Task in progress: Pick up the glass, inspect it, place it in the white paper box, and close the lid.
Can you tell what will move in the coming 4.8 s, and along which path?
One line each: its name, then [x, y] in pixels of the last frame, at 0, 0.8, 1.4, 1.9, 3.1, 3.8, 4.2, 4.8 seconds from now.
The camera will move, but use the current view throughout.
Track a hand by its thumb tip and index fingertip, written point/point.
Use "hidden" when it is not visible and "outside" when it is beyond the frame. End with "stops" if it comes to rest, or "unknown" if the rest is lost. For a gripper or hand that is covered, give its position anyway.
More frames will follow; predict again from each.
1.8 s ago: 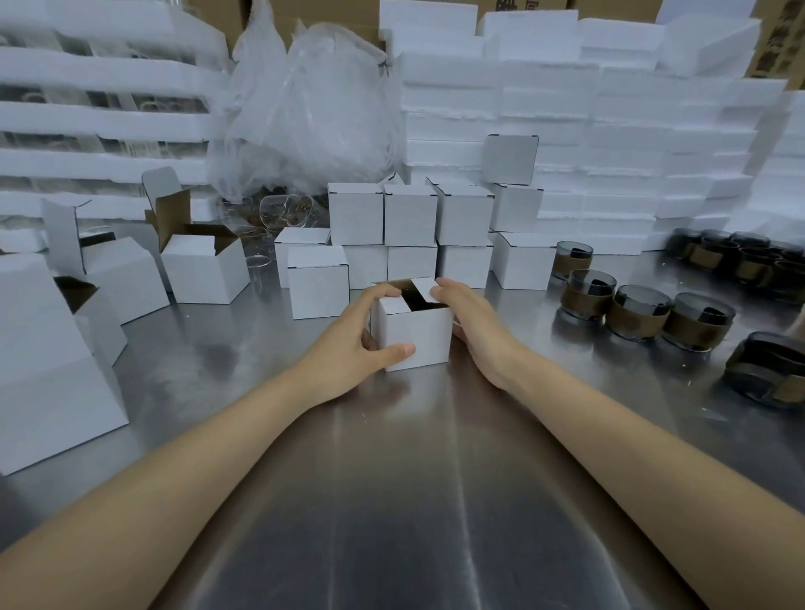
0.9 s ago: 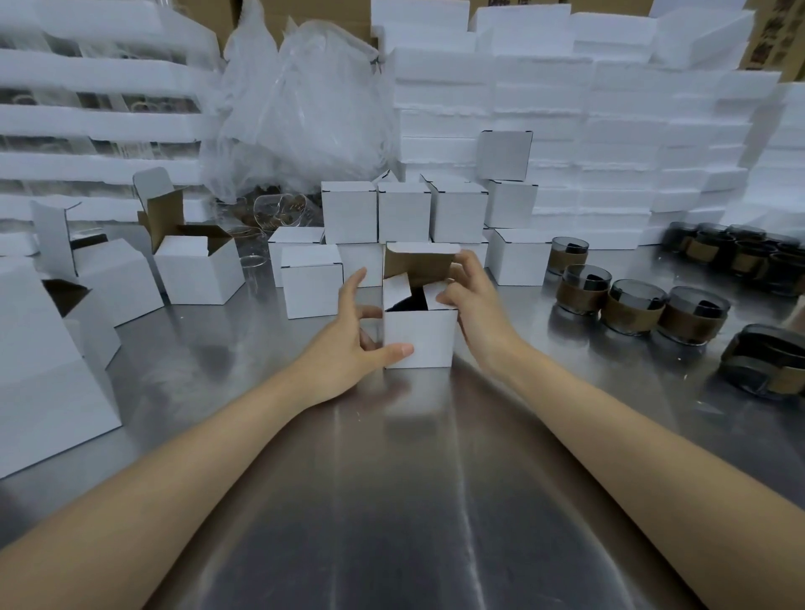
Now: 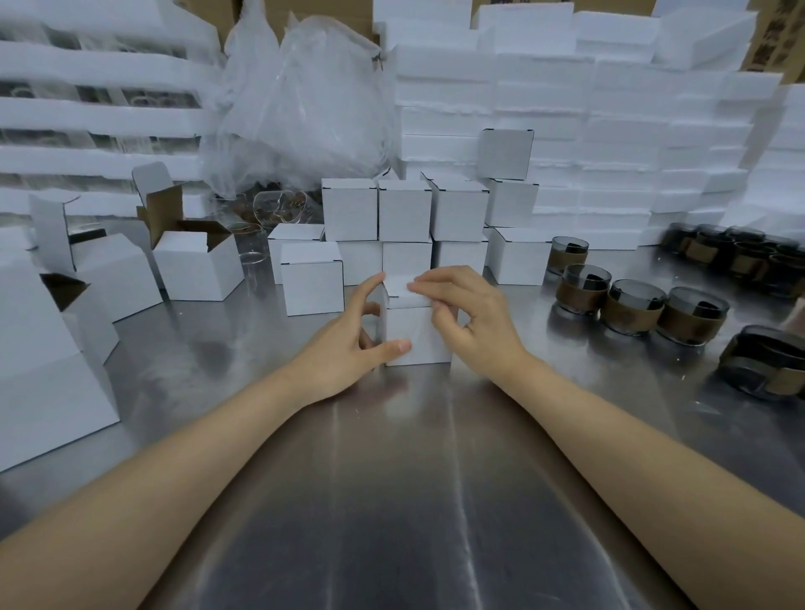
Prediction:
small white paper box: [416, 323] [399, 296] [355, 261] stops
small white paper box: [197, 260] [197, 260] [197, 260] [198, 257] [436, 325] [413, 325] [410, 323] [412, 329]
left hand: [408, 342]/[384, 268] [359, 322]/[361, 288] [234, 296]/[198, 282] [243, 277]/[145, 265] [415, 345]/[386, 254] [408, 345]/[371, 280] [404, 340]/[367, 295] [410, 357]/[375, 268]
right hand: [439, 293]/[415, 283] [430, 309]/[417, 265] [389, 348]/[371, 312] [379, 344]/[362, 317] [445, 288]/[442, 280] [458, 288]/[438, 285] [453, 310]/[427, 304] [552, 302]/[558, 284]

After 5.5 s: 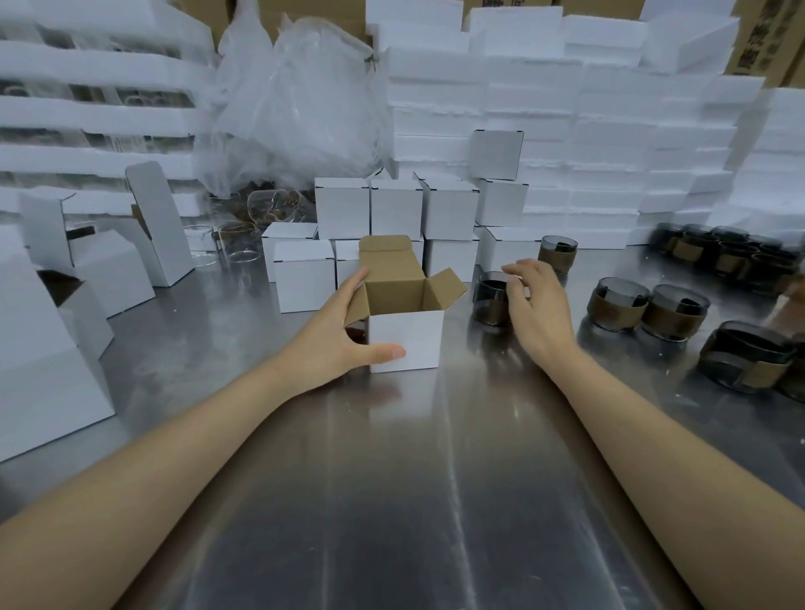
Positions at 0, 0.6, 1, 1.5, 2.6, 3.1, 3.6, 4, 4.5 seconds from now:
small white paper box: [404, 323] [404, 323] [404, 323] [405, 323] [391, 310] stops
smoky glass with brown sleeve: [496, 299] [476, 302] [479, 295] [478, 297] [468, 294] [482, 289] [482, 293] [478, 296] [468, 303]
left hand: [399, 351]/[369, 265] [404, 351]/[369, 263] [400, 350]/[368, 265] [403, 349]/[367, 263] [393, 329]/[330, 247] [386, 325]/[324, 252] [387, 324]/[328, 254] [388, 326]/[332, 255] [391, 326]/[342, 256]
right hand: [511, 277]/[501, 269] [476, 296]/[475, 274] [487, 313]/[477, 281] [485, 309]/[500, 296] [481, 287]/[457, 274] [492, 265]/[455, 282] [494, 274]/[455, 282] [478, 277]/[460, 281] [476, 278]/[451, 284]

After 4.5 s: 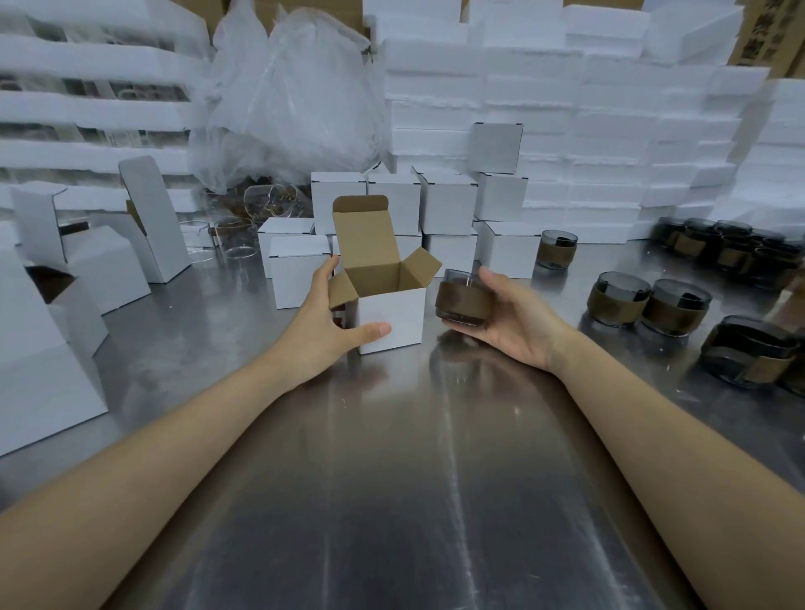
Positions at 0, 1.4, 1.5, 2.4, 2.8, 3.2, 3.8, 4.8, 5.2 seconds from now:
small white paper box: [386, 303] [387, 303] [387, 303] [388, 304] [388, 303] [388, 304] [390, 305] [417, 340] [414, 339]
smoky glass with brown sleeve: [465, 298] [474, 298] [474, 296] [474, 296] [467, 290] [457, 289] [473, 274] [410, 267] [421, 273]
left hand: [387, 322]/[338, 251] [389, 325]/[347, 255] [389, 324]/[347, 255] [389, 324]/[348, 255] [389, 324]/[348, 256] [389, 325]/[348, 255] [389, 326]/[348, 256] [411, 358]/[396, 268] [411, 357]/[392, 264]
right hand: [474, 272]/[449, 279] [481, 258]/[442, 285] [481, 262]/[442, 286] [467, 288]/[456, 281] [450, 326]/[463, 267] [444, 321]/[455, 261] [481, 263]/[457, 259] [421, 274]/[440, 264] [427, 284]/[449, 269]

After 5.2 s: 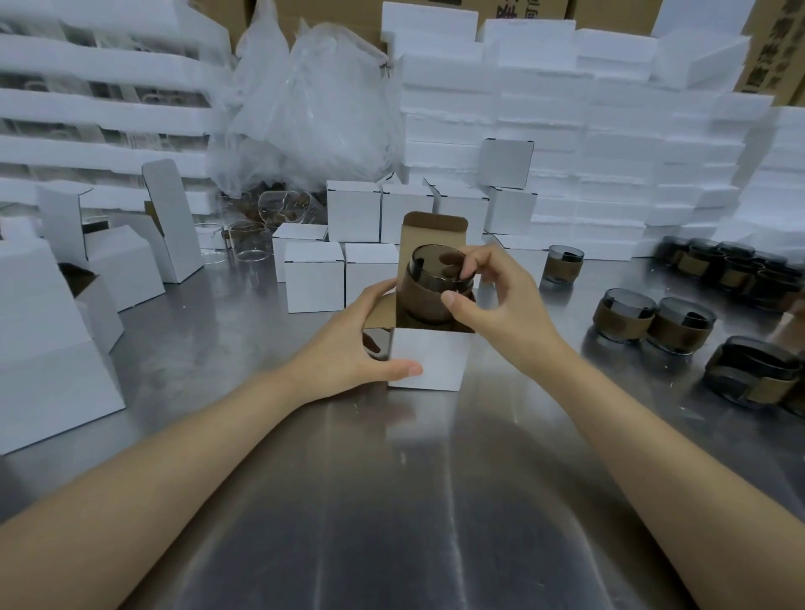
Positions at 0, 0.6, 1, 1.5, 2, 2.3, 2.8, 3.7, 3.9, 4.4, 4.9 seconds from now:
small white paper box: [426, 348] [430, 335] [419, 327] [422, 334] [426, 335] [420, 336] [422, 326] [424, 282] [423, 280] [426, 274] [426, 274]
smoky glass with brown sleeve: [436, 284] [429, 311] hidden hidden hidden hidden hidden hidden hidden hidden hidden
left hand: [422, 365]/[408, 274] [422, 358]/[373, 253] [404, 329]/[402, 267] [417, 331]/[416, 287] [416, 339]/[400, 268] [395, 309]/[397, 282] [396, 312]/[407, 293] [382, 334]/[393, 301] [381, 331]/[395, 303] [202, 281]/[186, 268] [209, 252]/[138, 224]
right hand: [442, 295]/[464, 281] [454, 289]/[435, 285] [443, 294]/[442, 291] [452, 293]/[436, 293] [432, 289]/[423, 285] [423, 303]/[404, 295] [428, 303]/[420, 298] [455, 300]/[451, 254] [447, 298]/[446, 255] [441, 308]/[430, 263] [438, 309]/[427, 261]

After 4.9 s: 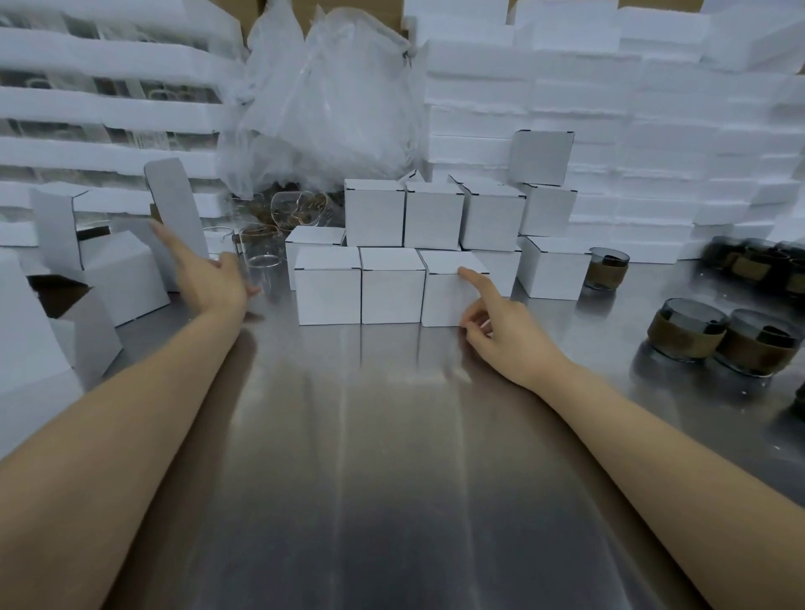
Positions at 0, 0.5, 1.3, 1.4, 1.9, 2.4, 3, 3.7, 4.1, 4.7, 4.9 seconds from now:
small white paper box: [170, 241] [180, 234] [199, 249] [201, 266] [323, 320] [304, 329] [412, 339] [465, 347] [469, 373] [459, 354] [461, 371]
left hand: [216, 259]/[139, 229] [199, 233]/[147, 201] [186, 253]/[182, 255] [202, 257]/[196, 260] [242, 231]/[267, 237] [242, 260]/[243, 244] [354, 291]/[351, 269] [398, 296]/[400, 330] [393, 305]/[378, 347] [392, 293]/[398, 327] [387, 265]/[381, 337]
right hand: [470, 321]/[458, 268] [467, 319]/[453, 266] [483, 319]/[465, 271] [491, 326]/[477, 276] [456, 347]/[442, 301] [407, 385]/[387, 353] [421, 351]/[438, 367] [481, 304]/[464, 292] [488, 297]/[483, 313] [492, 308]/[466, 290] [481, 307]/[460, 298]

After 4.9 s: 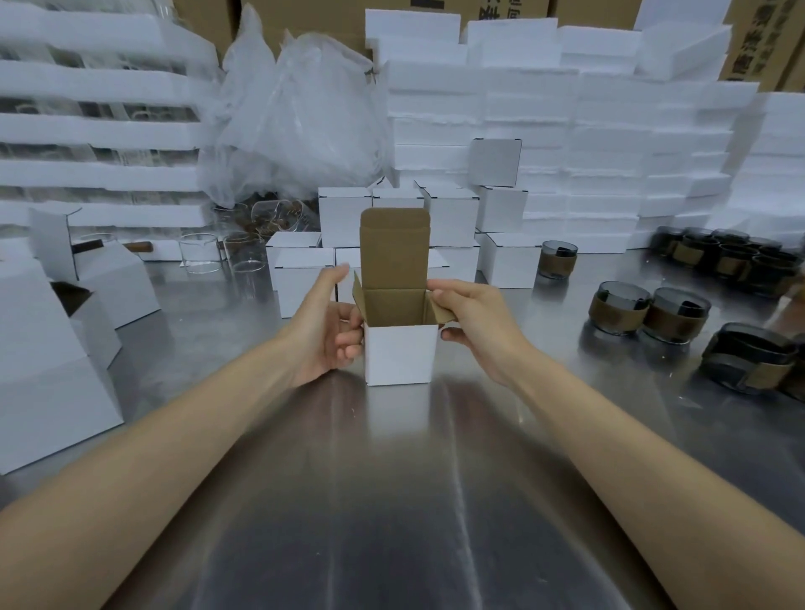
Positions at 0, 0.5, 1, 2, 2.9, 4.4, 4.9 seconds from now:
small white paper box: [400, 335] [402, 327] [406, 332] [410, 340] [415, 348] [410, 336] [408, 328]
left hand: [353, 262]/[350, 322] [360, 302]/[374, 305] [373, 309]/[385, 268] [417, 358]/[397, 299] [421, 364]/[398, 292] [412, 356]/[380, 269] [408, 348]/[381, 275]
right hand: [436, 294]/[417, 286] [443, 279]/[417, 283] [390, 335]/[423, 273] [402, 371]/[415, 275] [412, 368]/[415, 275] [409, 361]/[424, 280] [584, 310]/[592, 286]

